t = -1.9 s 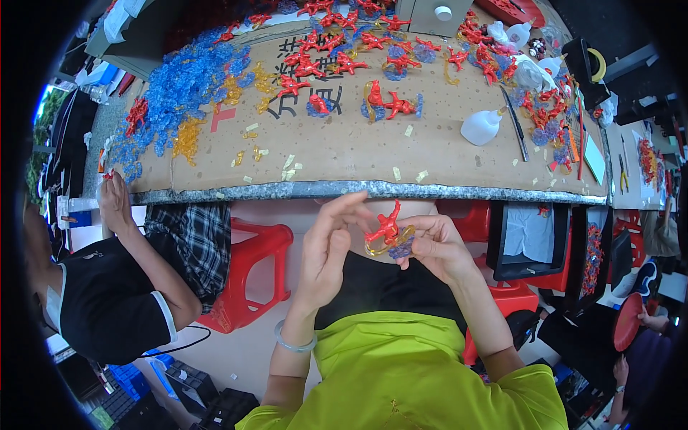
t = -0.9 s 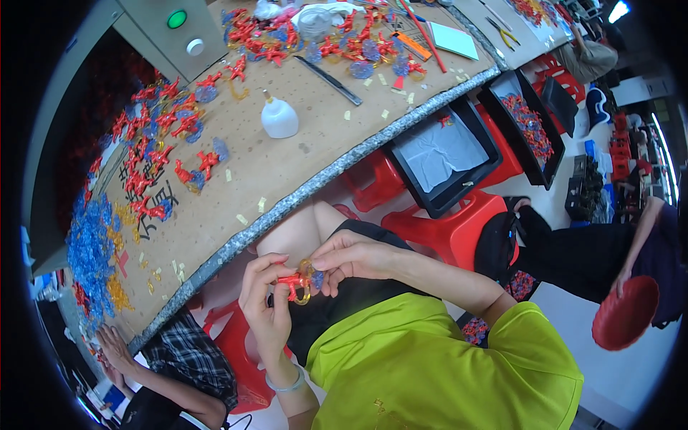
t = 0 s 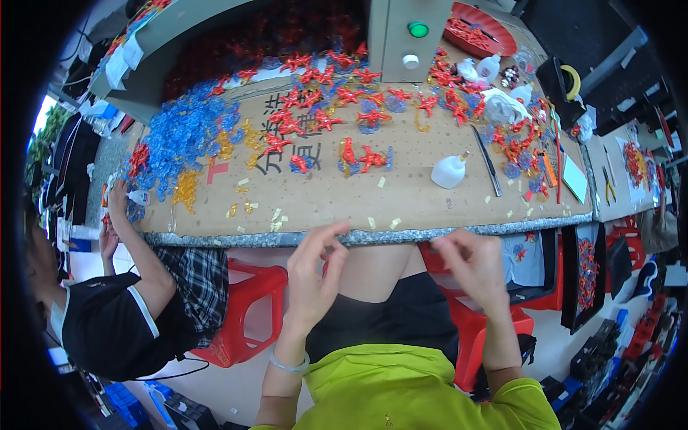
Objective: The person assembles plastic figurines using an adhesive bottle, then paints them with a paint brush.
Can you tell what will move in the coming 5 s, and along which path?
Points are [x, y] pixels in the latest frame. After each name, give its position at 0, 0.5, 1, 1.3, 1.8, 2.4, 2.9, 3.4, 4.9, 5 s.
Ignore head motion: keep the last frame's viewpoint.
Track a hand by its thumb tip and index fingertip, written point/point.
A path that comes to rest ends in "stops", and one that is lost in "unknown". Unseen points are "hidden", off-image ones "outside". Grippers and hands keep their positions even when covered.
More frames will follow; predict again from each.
red figurine with amber ring and blue base: [348, 157] [352, 150] [363, 259] [350, 273] [353, 273] [347, 202] [355, 131] stops
left hand: [343, 251]/[348, 228] [358, 159]/[345, 136] [369, 266]/[364, 248] [353, 275]/[341, 261] [354, 276]/[333, 253] [343, 212]/[334, 200] [317, 122]/[312, 106] outside [349, 280]/[354, 277] [351, 279]/[355, 279]
right hand: [444, 244]/[448, 248] [394, 277]/[400, 282] [393, 264]/[394, 242] [368, 284]/[365, 270] [371, 284]/[370, 271] [377, 243]/[377, 222] [392, 259]/[388, 259] [354, 268]/[362, 273] [369, 298]/[370, 273] [373, 294]/[370, 276]

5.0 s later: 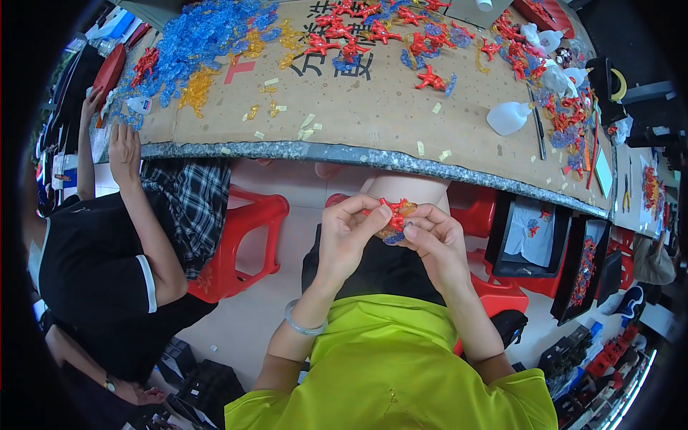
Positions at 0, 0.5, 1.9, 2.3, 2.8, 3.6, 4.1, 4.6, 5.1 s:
red figurine with amber ring and blue base: [396, 220] [402, 226] [402, 206] [382, 204] [383, 214] [399, 215] [380, 209] [384, 209] [389, 214]
red-handled paint brush: [595, 150] [595, 150] [595, 150] [595, 150] [595, 150] [636, 272] [491, 235] [500, 242] [510, 228]
left hand: [384, 209]/[388, 211] [396, 213]/[397, 217] [384, 203]/[396, 176] [375, 201]/[385, 177] [386, 219]/[386, 179] [401, 226]/[403, 193] [381, 221]/[382, 188] [382, 222]/[386, 188] [386, 224]/[392, 193]
right hand: [408, 231]/[405, 210] [411, 237]/[409, 212] [412, 225]/[425, 213] [462, 206]/[469, 199] [603, 143]/[607, 145] [638, 271]/[647, 239] [458, 235]/[452, 217] [447, 245]/[449, 234] [453, 232]/[457, 223]

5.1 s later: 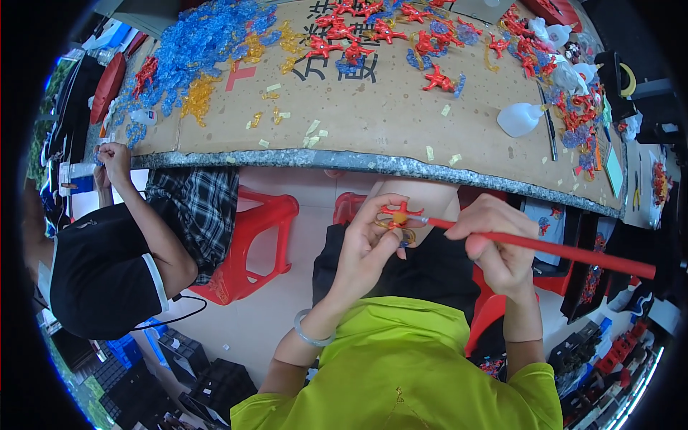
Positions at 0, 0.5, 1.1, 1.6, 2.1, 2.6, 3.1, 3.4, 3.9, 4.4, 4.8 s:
red-handled paint brush: [521, 242] [523, 250] [474, 198] [458, 217] [447, 212] [457, 206] [455, 203] [447, 205] [437, 203] [449, 211] [451, 210]
left hand: [397, 231]/[402, 199] [392, 227]/[398, 195] [393, 228]/[405, 197] [393, 238]/[406, 206] [390, 231]/[410, 202] [397, 229]/[397, 182] [378, 215]/[402, 190] [380, 219]/[402, 195] [391, 231]/[392, 213] [395, 221]/[395, 211] [393, 219]/[394, 212]
right hand: [464, 244]/[468, 235] [483, 248]/[479, 238] [454, 220]/[454, 210] [424, 220]/[429, 214] [417, 230]/[427, 226] [428, 206]/[435, 205] [427, 202]/[435, 199] [420, 202]/[428, 199] [407, 217]/[420, 216] [416, 226]/[443, 218] [417, 221]/[445, 218]

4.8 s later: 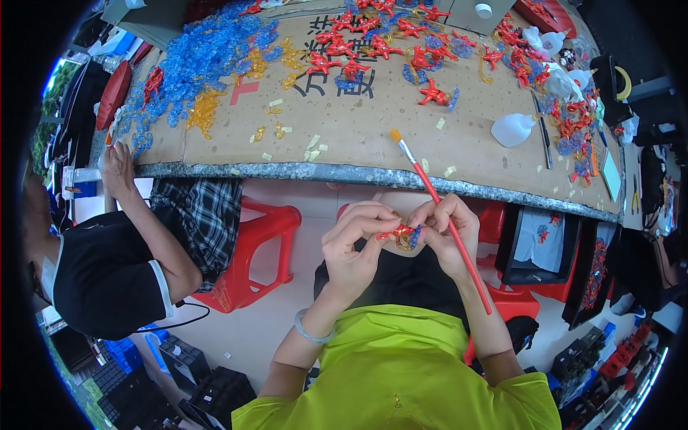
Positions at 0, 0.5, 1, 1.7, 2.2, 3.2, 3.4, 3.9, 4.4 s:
red figurine with amber ring and blue base: [401, 234] [399, 226] [377, 213] [378, 219] [382, 218] [403, 226] [404, 231] [400, 233] [403, 226]
red-handled paint brush: [448, 219] [454, 217] [494, 218] [500, 280] [506, 288] [456, 221] [448, 222] stops
left hand: [390, 229]/[391, 222] [397, 237]/[398, 215] [380, 225]/[378, 206] [375, 227]/[369, 208] [373, 226]/[372, 208] [385, 246]/[381, 205] [384, 228]/[387, 221] [378, 222]/[384, 225] [395, 225]/[402, 209]
right hand: [414, 231]/[441, 227] [418, 214]/[440, 217] [487, 220]/[466, 196] [458, 286]/[452, 254] [494, 304]/[472, 266] [404, 250]/[438, 233] [399, 255]/[432, 240] [396, 266]/[436, 243] [400, 242]/[429, 244]

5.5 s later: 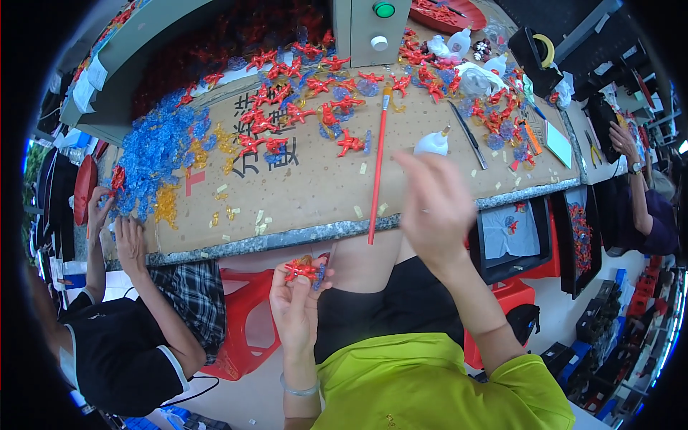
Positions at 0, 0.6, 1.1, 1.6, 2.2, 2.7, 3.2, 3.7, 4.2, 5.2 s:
red figurine with amber ring and blue base: [306, 271] [326, 265] [302, 251] [288, 274] [316, 258] [332, 272] [329, 276] [328, 276] stops
metal tweezers: [469, 135] [465, 126] [439, 252] [371, 390] [361, 250] [350, 267] [372, 274] [370, 278] hidden [346, 283]
left hand: [299, 273]/[303, 261] [321, 273]/[326, 249] [278, 261]/[296, 234] [268, 287]/[283, 252] [302, 278]/[309, 235] [320, 273]/[322, 236] [324, 276]/[318, 247] [322, 277]/[321, 253] [320, 280]/[317, 254] [317, 280]/[312, 269]
right hand: [420, 170]/[419, 136] [479, 146]/[483, 137] [488, 280]/[432, 231] outside/[307, 403] [371, 268]/[355, 269] [363, 276]/[345, 259] [365, 287]/[345, 271] [365, 289]/[344, 272] stops

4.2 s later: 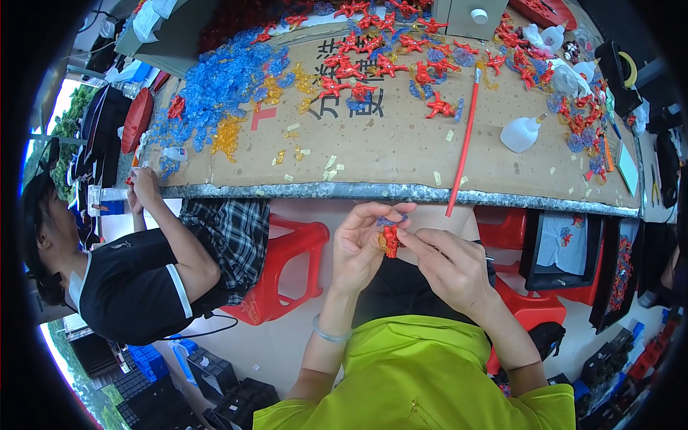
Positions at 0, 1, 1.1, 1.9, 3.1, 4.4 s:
left hand: [386, 236]/[388, 209] [383, 235]/[380, 223] [385, 235]/[380, 224] [384, 238]/[378, 233] [389, 242]/[380, 239] [393, 240]/[371, 240]

